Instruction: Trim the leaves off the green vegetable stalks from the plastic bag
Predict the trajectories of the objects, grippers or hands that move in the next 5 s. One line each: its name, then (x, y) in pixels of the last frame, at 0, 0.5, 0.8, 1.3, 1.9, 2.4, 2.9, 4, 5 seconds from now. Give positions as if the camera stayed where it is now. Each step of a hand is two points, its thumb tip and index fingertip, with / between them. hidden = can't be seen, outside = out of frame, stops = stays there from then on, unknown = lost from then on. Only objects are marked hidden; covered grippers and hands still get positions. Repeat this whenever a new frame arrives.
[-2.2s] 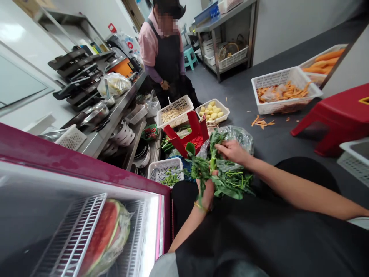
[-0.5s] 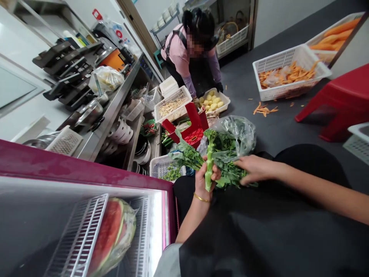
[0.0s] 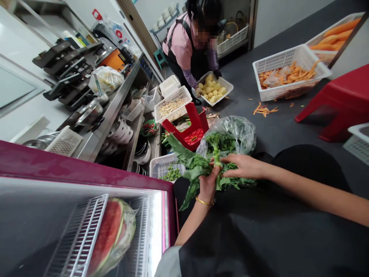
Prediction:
small bunch of leafy green stalks: (197, 162) (203, 165) (198, 164) (183, 166) (179, 173) (218, 149) (227, 147) (191, 161) (191, 164)
thick green stalk with floret: (217, 155) (228, 163) (220, 164) (194, 165) (189, 169) (233, 157) hidden hidden hidden
right hand: (220, 172)/(222, 169) (233, 152)/(226, 152) (218, 145)/(226, 150) (193, 152)/(197, 151) (166, 154)/(170, 153) (230, 149)/(237, 151) (250, 144)/(252, 150) (241, 183)/(243, 183) unknown

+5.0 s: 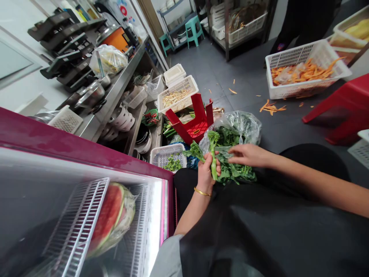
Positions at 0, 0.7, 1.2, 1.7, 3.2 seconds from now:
small bunch of leafy green stalks: (197, 153) (197, 155) (211, 148) (232, 154) (220, 153)
green stalk with floret: (213, 155) (215, 156) (227, 151) hidden hidden
left hand: (212, 154)/(217, 153) (215, 155)/(216, 156) (217, 154)/(220, 156) (239, 160)/(239, 154) (217, 155)/(224, 159)

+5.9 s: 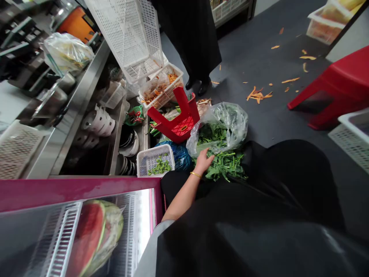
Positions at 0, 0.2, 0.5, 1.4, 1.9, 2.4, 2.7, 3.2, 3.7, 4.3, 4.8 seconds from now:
large bunch of leafy green stalks: hidden hidden hidden hidden hidden (211, 138) (203, 117) (193, 124) (187, 128) (175, 143) (182, 152)
clear plastic bag of greens: (220, 130) (220, 128) (219, 123) (221, 121) (221, 124) (222, 126) (225, 126) stops
left hand: (214, 156)/(210, 148) (207, 158)/(204, 145) (203, 154)/(204, 152) (193, 145)/(192, 148) (195, 144)/(194, 148) (194, 143)/(193, 146) (200, 140)/(197, 134) (187, 119)/(186, 117) (193, 134)/(196, 130) (195, 153)/(192, 148) (199, 172)/(197, 162)

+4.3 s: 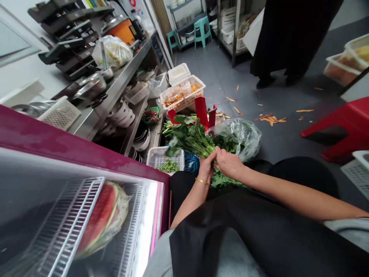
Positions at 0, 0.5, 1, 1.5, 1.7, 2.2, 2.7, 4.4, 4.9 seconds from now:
large bunch of leafy green stalks: (196, 142) (202, 151) (199, 151) (193, 162) (195, 160) (192, 158) (202, 157) (204, 161) (193, 161)
green stalk with floret: hidden hidden hidden (223, 149) (212, 158) (206, 154) (218, 163) hidden (212, 170)
left hand: (215, 153)/(212, 149) (217, 171)/(214, 163) (210, 170)/(212, 164) (202, 172)/(209, 165) (203, 176)/(211, 169) (196, 169)/(206, 164) (210, 172)/(217, 166) (208, 193)/(213, 180) (197, 185)/(208, 173)
right hand: (213, 163)/(215, 149) (215, 161)/(212, 154) (219, 155)/(214, 147) (212, 166)/(213, 164) (211, 166)/(213, 168) (222, 179)/(223, 180) (217, 158)/(221, 160) (219, 159)/(226, 165) (218, 166)/(226, 169)

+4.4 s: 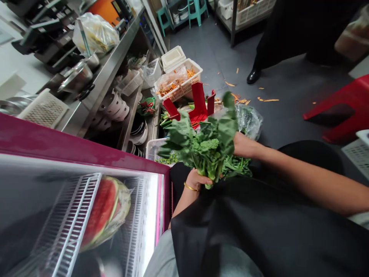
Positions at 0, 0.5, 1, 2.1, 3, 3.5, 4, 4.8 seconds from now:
large bunch of leafy green stalks: (203, 150) (191, 150) (185, 152) (182, 153) (160, 163) (188, 146) (230, 133) (199, 153)
green stalk with floret: hidden (212, 158) (210, 160) (210, 163) (189, 163) (205, 154) hidden hidden
left hand: (208, 182)/(214, 169) (197, 174)/(208, 162) (191, 173)/(208, 161) (196, 185)/(202, 166) (184, 187)/(185, 168) (195, 163)/(204, 157) (242, 152)/(238, 150) (210, 165)/(207, 157)
right hand: (219, 147)/(227, 152) (219, 154)/(227, 157) (226, 160)/(224, 164) (213, 158)/(216, 163) (189, 147)/(197, 153) (205, 143)/(207, 146) (345, 127)/(325, 138) (205, 148)/(210, 152)

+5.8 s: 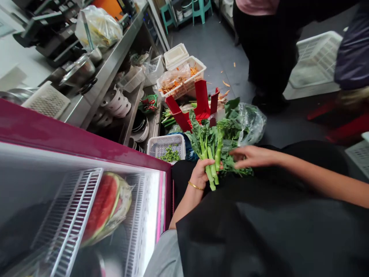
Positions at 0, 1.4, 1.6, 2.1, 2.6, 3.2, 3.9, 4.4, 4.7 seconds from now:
large bunch of leafy green stalks: (209, 149) (209, 146) (211, 150) (210, 151) (210, 152) (209, 151) (207, 153) (203, 147) (187, 156)
left hand: (215, 162)/(219, 159) (220, 165)/(217, 161) (221, 165)/(220, 161) (220, 166)/(220, 159) (215, 166)/(222, 163) (215, 165)/(220, 163) (217, 165)/(218, 162) (212, 166)/(206, 161) (194, 158)/(196, 157)
right hand: (232, 166)/(235, 161) (219, 138)/(224, 143) (222, 142)/(227, 147) (217, 138)/(223, 140) (213, 141)/(218, 144) (214, 143)/(221, 147) (219, 151)/(222, 153) (207, 136)/(210, 138) (187, 149)/(192, 149)

